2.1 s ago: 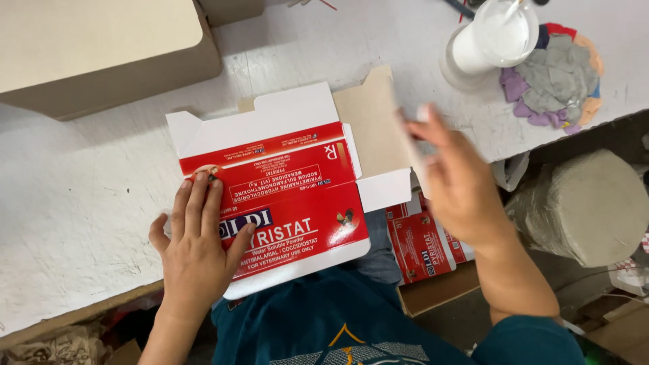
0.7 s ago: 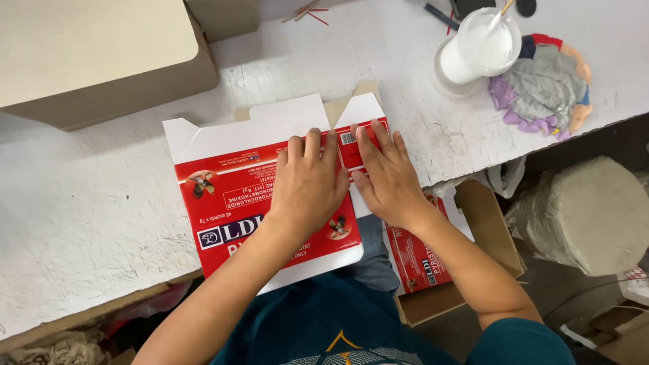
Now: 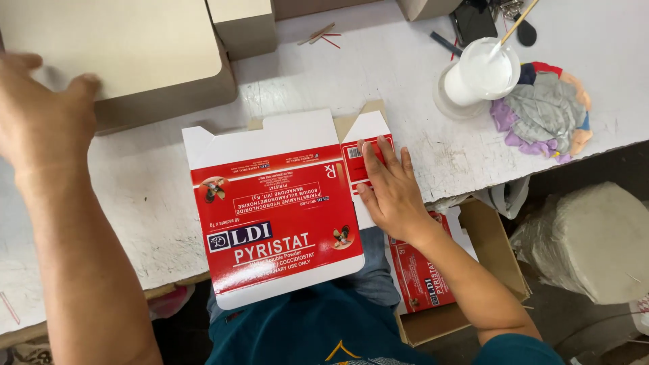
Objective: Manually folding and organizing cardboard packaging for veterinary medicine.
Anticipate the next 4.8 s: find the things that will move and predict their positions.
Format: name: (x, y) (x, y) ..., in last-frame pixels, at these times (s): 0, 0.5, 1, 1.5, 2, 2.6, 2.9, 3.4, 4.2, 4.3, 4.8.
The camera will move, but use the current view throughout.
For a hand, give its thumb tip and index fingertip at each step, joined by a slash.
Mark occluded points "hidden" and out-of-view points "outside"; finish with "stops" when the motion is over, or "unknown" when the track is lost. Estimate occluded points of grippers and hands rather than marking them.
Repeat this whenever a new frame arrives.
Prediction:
red and white Pyristat carton: (114, 46) (148, 24) (226, 118) (292, 197) (291, 195) (289, 196) (288, 196) (290, 195) (282, 195) stops
left hand: (86, 90)/(35, 74) (76, 18)/(59, 17) unknown
right hand: (359, 185)/(368, 142) (361, 189)/(370, 145) (374, 194)/(385, 140) (372, 184)/(395, 131) (370, 195)/(379, 132) (441, 117)/(473, 69) (444, 94)/(468, 73) (473, 98)/(485, 75) (367, 161)/(350, 153) (366, 159)/(349, 151) (392, 197)/(368, 190)

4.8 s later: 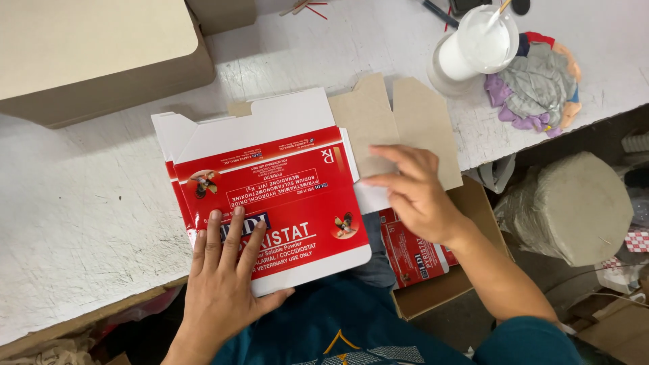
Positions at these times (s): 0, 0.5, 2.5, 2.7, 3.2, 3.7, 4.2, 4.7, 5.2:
red and white Pyristat carton: (91, 41) (91, 41) outside (260, 113) (284, 188) (283, 188) (280, 189) (281, 188) (276, 190)
left hand: (293, 291)/(259, 227) (249, 239)/(214, 198) outside (200, 151)/(158, 82) (238, 224)/(215, 183) (251, 232)/(214, 187) stops
right hand: (395, 186)/(371, 179) (403, 160)/(404, 111) (355, 175)/(413, 112) (349, 177)/(436, 122) (361, 189)/(379, 111) (363, 171)/(354, 125) (369, 159)/(347, 144) (385, 199)/(361, 186) (376, 171)/(378, 119)

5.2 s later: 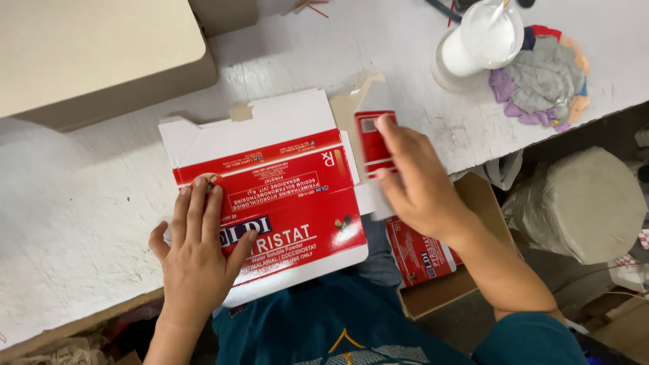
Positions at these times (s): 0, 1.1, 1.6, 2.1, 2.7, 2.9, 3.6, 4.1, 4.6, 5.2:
red and white Pyristat carton: (91, 46) (79, 19) outside outside (288, 195) (287, 191) (282, 190) stops
left hand: (254, 234)/(213, 190) (43, 70)/outside outside outside (242, 227)/(222, 184) (257, 233)/(227, 192) (262, 241)/(237, 208) (293, 290)/(269, 218) (293, 285)/(264, 221) (297, 292)/(265, 225)
right hand: (379, 171)/(383, 119) (359, 176)/(375, 122) (361, 177)/(378, 121) (371, 180)/(407, 124) (375, 191)/(390, 108) (372, 192)/(387, 110) (454, 85)/(489, 33) (452, 70)/(476, 44) (476, 79)/(494, 55) (362, 147)/(346, 134)

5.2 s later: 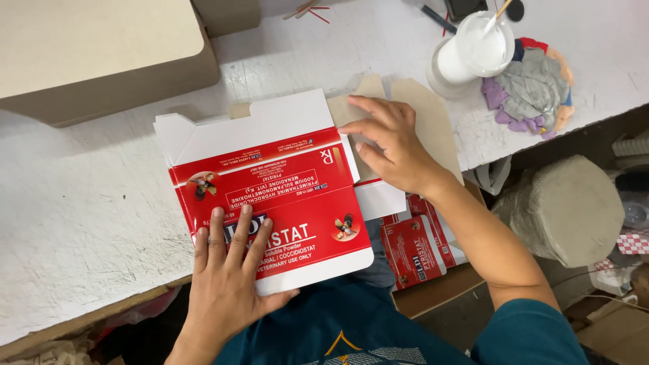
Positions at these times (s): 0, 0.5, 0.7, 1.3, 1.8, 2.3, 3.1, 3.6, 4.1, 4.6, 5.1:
red and white Pyristat carton: hidden hidden hidden hidden (96, 41) (96, 41) (115, 19) (195, 87) (293, 170) (289, 177) (287, 183)
left hand: (298, 289)/(266, 224) (298, 291)/(265, 225) (297, 291)/(264, 225) (265, 249)/(221, 196) (266, 246)/(226, 196) (259, 248)/(219, 192) (34, 5)/(8, 8) unknown
right hand: (360, 147)/(345, 134) (367, 154)/(348, 151) (374, 183)/(355, 181) (421, 161)/(417, 121) (364, 169)/(374, 124) (358, 178)/(373, 122) (354, 175)/(371, 118) (355, 177)/(398, 116) (369, 178)/(398, 100) (368, 183)/(398, 110) (368, 148)/(348, 133)

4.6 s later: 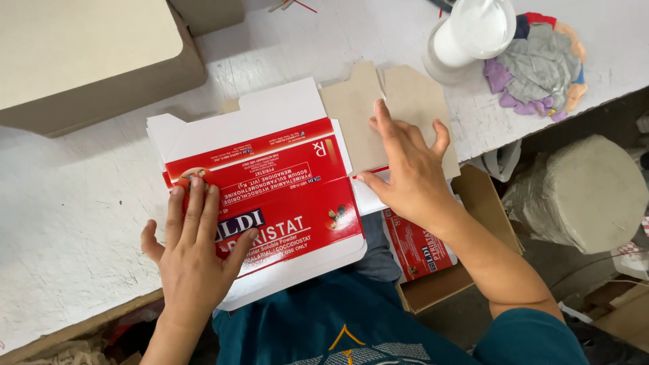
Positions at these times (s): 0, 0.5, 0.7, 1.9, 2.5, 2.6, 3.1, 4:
left hand: (251, 235)/(209, 193) (250, 235)/(211, 192) (251, 236)/(210, 193) (251, 236)/(210, 192) (251, 235)/(210, 191) (251, 235)/(210, 191) (246, 238)/(209, 192) (242, 229)/(200, 183)
right hand: (359, 179)/(384, 103) (358, 144)/(336, 129) (359, 140)/(336, 130) (396, 158)/(391, 104) (354, 163)/(365, 114) (354, 162)/(366, 113) (351, 165)/(365, 112) (350, 170)/(360, 115)

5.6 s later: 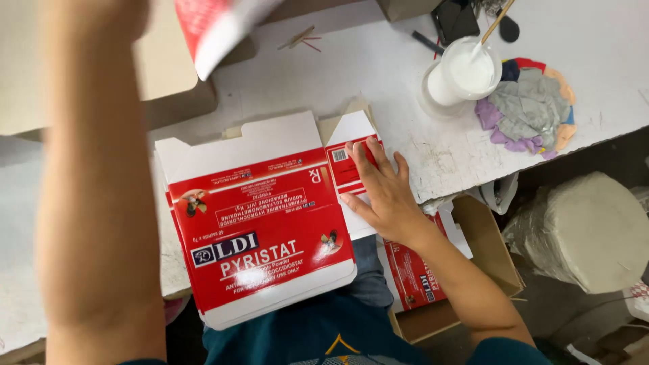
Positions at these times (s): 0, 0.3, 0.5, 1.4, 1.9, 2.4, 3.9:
red and white Pyristat carton: (266, 208) (270, 212) (273, 233) hidden hidden hidden hidden
red and white Pyristat carton: (215, 22) (238, 56) (263, 92) (283, 199) (281, 203) (283, 200) (274, 204)
right hand: (344, 200)/(358, 146) (345, 203)/(368, 145) (345, 207)/(404, 148) (359, 204)/(374, 126) (363, 164)/(342, 155) (377, 194)/(351, 185) (361, 183)/(369, 140)

